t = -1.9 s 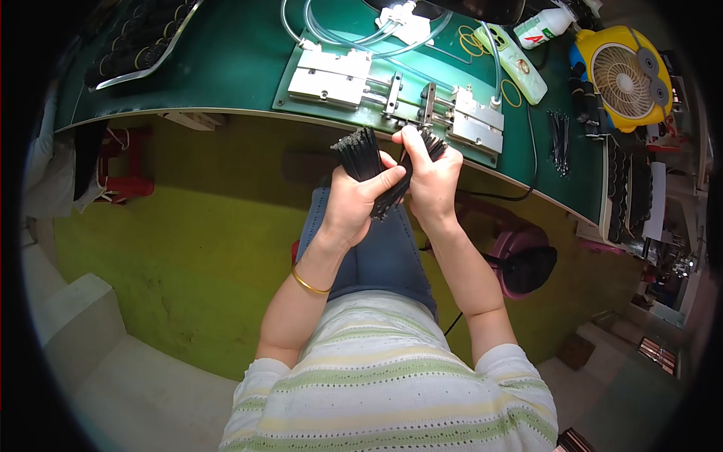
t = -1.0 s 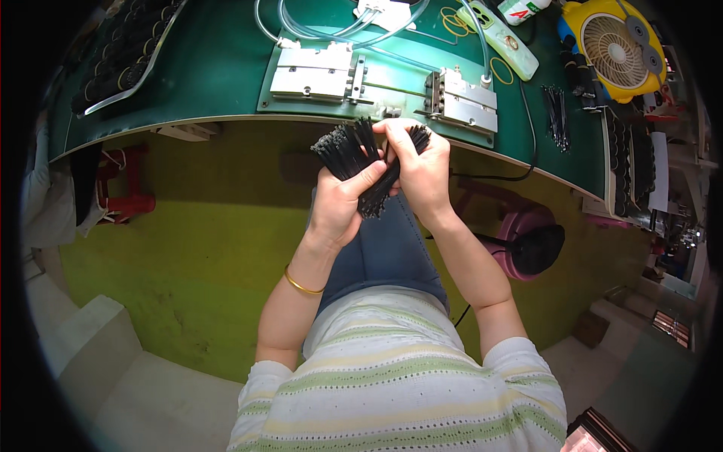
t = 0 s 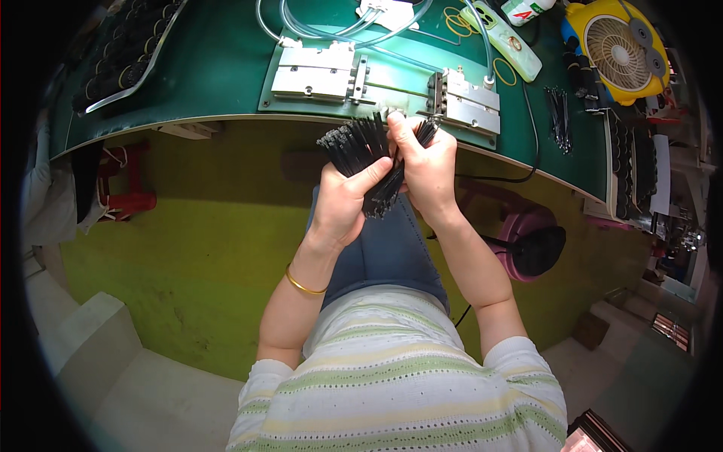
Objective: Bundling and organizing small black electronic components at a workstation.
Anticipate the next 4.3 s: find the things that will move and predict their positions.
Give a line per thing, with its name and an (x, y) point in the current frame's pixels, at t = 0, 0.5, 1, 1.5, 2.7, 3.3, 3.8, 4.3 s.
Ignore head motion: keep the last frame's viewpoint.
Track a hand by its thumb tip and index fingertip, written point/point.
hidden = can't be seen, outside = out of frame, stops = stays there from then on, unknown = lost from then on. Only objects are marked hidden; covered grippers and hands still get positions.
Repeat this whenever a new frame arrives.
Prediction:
left hand: (389, 160)/(390, 144) (386, 163)/(387, 151) (391, 162)/(392, 152) (387, 161)/(388, 149) (389, 160)/(388, 155) stops

